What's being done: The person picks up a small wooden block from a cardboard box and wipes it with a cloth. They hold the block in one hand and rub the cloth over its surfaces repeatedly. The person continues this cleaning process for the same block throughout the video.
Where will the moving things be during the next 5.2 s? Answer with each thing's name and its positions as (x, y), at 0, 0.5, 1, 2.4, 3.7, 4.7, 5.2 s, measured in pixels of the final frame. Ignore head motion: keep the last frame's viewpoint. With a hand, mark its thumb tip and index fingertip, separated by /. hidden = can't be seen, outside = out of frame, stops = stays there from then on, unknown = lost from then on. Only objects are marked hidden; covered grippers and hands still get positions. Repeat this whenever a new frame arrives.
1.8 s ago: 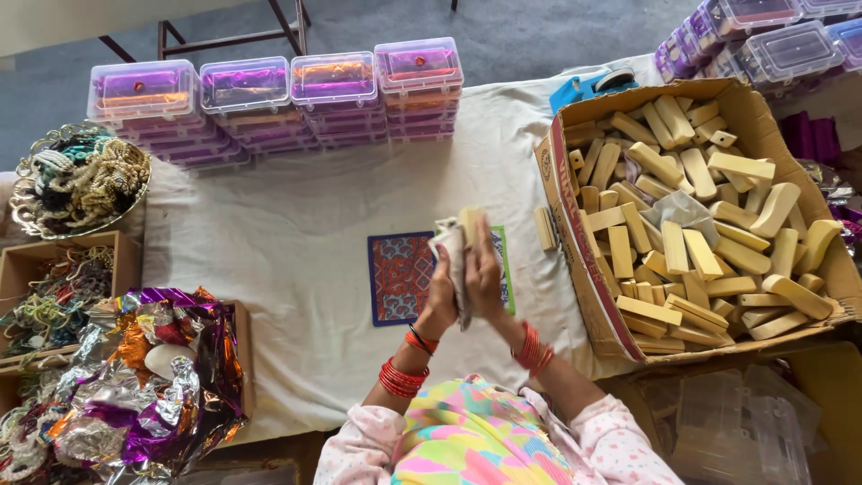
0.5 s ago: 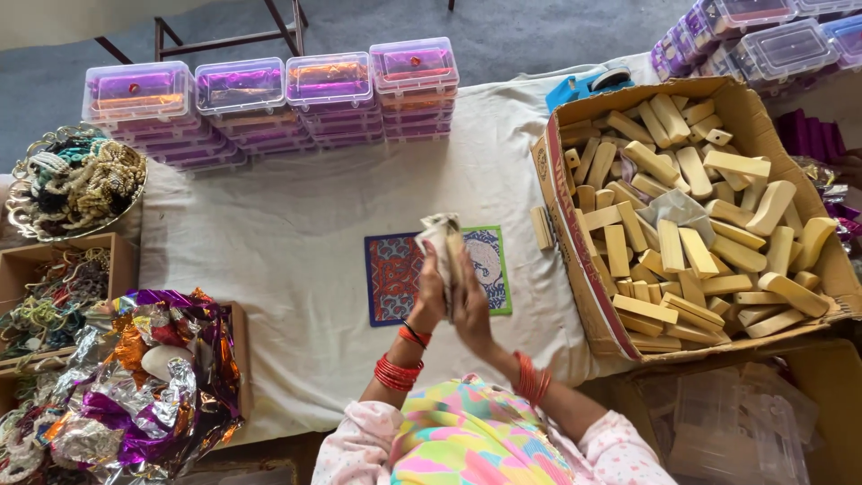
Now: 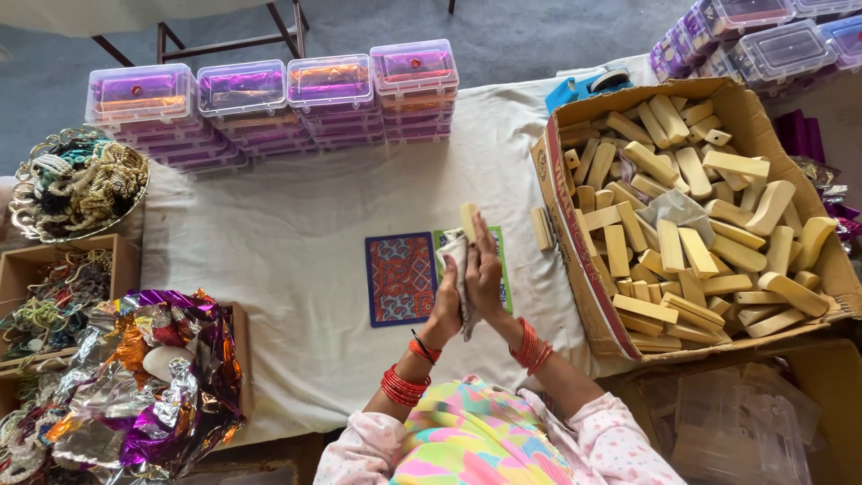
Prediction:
small pale wooden block: (470, 224) (472, 233) (454, 261) (485, 229) (480, 226) (440, 292) (456, 272)
off-white wiping cloth: (457, 269) (457, 272) (440, 250) (467, 282) (464, 278) (426, 251) (438, 263)
left hand: (444, 258)/(470, 245) (448, 263)/(474, 250) (422, 246)/(456, 237) (453, 266)/(478, 255) (448, 261)/(476, 251) (403, 240)/(435, 233) (421, 254)/(452, 250)
right hand: (474, 245)/(479, 213) (472, 256)/(480, 224) (461, 290)/(463, 260) (485, 250)/(494, 219) (482, 250)/(492, 219) (448, 318)/(450, 286) (457, 299)/(467, 268)

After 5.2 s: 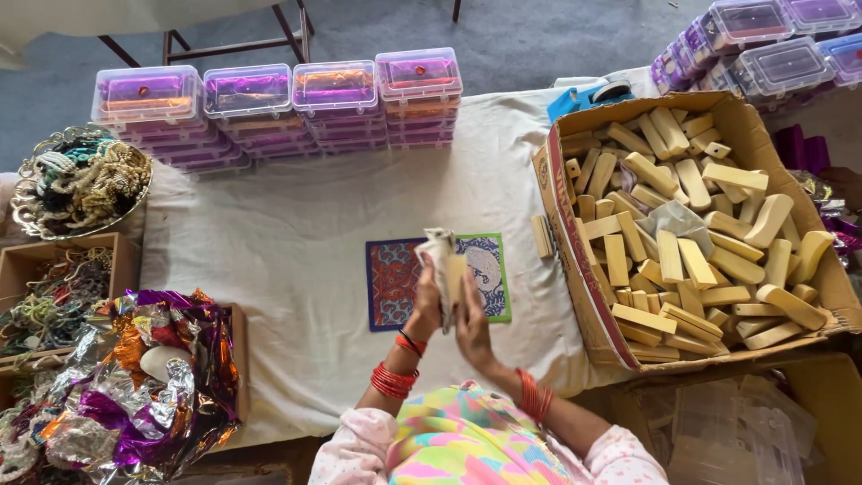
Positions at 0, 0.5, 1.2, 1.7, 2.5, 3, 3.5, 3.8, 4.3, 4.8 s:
small pale wooden block: (457, 276) (475, 244) (461, 260) (443, 297) (471, 244) (442, 290) (444, 295) (477, 240) (447, 279) (440, 302)
off-white wiping cloth: (439, 267) (457, 285) (450, 272) (433, 256) (453, 281) (434, 263) (436, 260) (461, 288) (438, 270) (434, 265)
left hand: (422, 257)/(453, 255) (438, 265)/(468, 259) (434, 262)/(466, 256) (409, 248)/(441, 242) (438, 264)/(469, 257) (414, 258)/(448, 257) (414, 251)/(450, 251) (444, 270)/(472, 263) (422, 263)/(456, 261) (411, 254)/(446, 251)
right hand: (457, 303)/(467, 272) (476, 260)/(487, 233) (466, 278)/(474, 245) (447, 315)/(453, 284) (474, 263)/(485, 231) (450, 314)/(457, 279) (453, 319)/(459, 284) (477, 262)/(489, 231) (452, 306)/(460, 273) (444, 331)/(447, 298)

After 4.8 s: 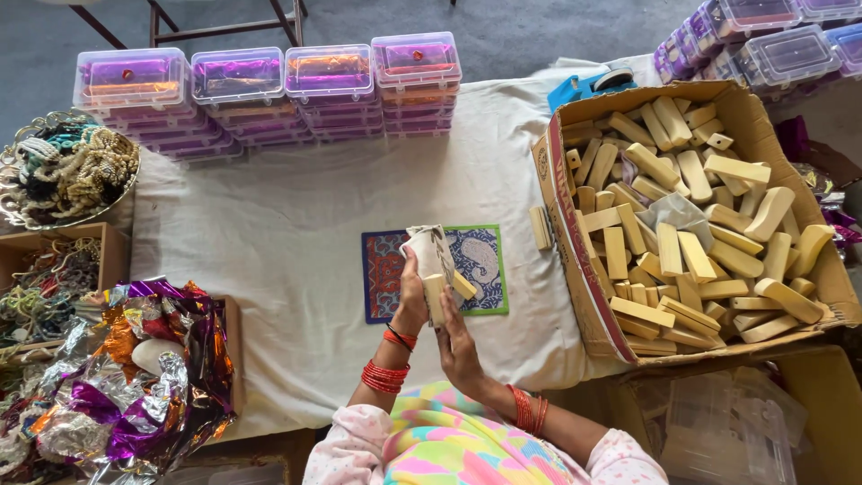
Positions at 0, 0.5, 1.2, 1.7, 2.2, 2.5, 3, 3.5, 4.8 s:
small pale wooden block: (436, 298) (499, 235) (467, 245) (472, 245) (458, 265) (463, 254) (472, 238) (468, 244) (466, 275)
off-white wiping cloth: (430, 259) (451, 278) (450, 278) (455, 282) (441, 268) (448, 272) (460, 286) (455, 273) (425, 315)
left hand: (407, 248)/(442, 244) (428, 258)/(464, 254) (439, 271)/(464, 260) (442, 275)/(466, 264) (426, 264)/(454, 258) (438, 265)/(465, 258) (449, 271)/(474, 261) (446, 267)/(473, 260) (404, 295)/(429, 288)
right hand: (440, 327)/(444, 294) (490, 250)/(505, 225) (468, 269)/(479, 236) (472, 270)/(482, 236) (461, 295)/(467, 262) (467, 282)/(475, 249) (477, 263)/(476, 231) (471, 269)/(466, 240) (492, 261)/(498, 237)

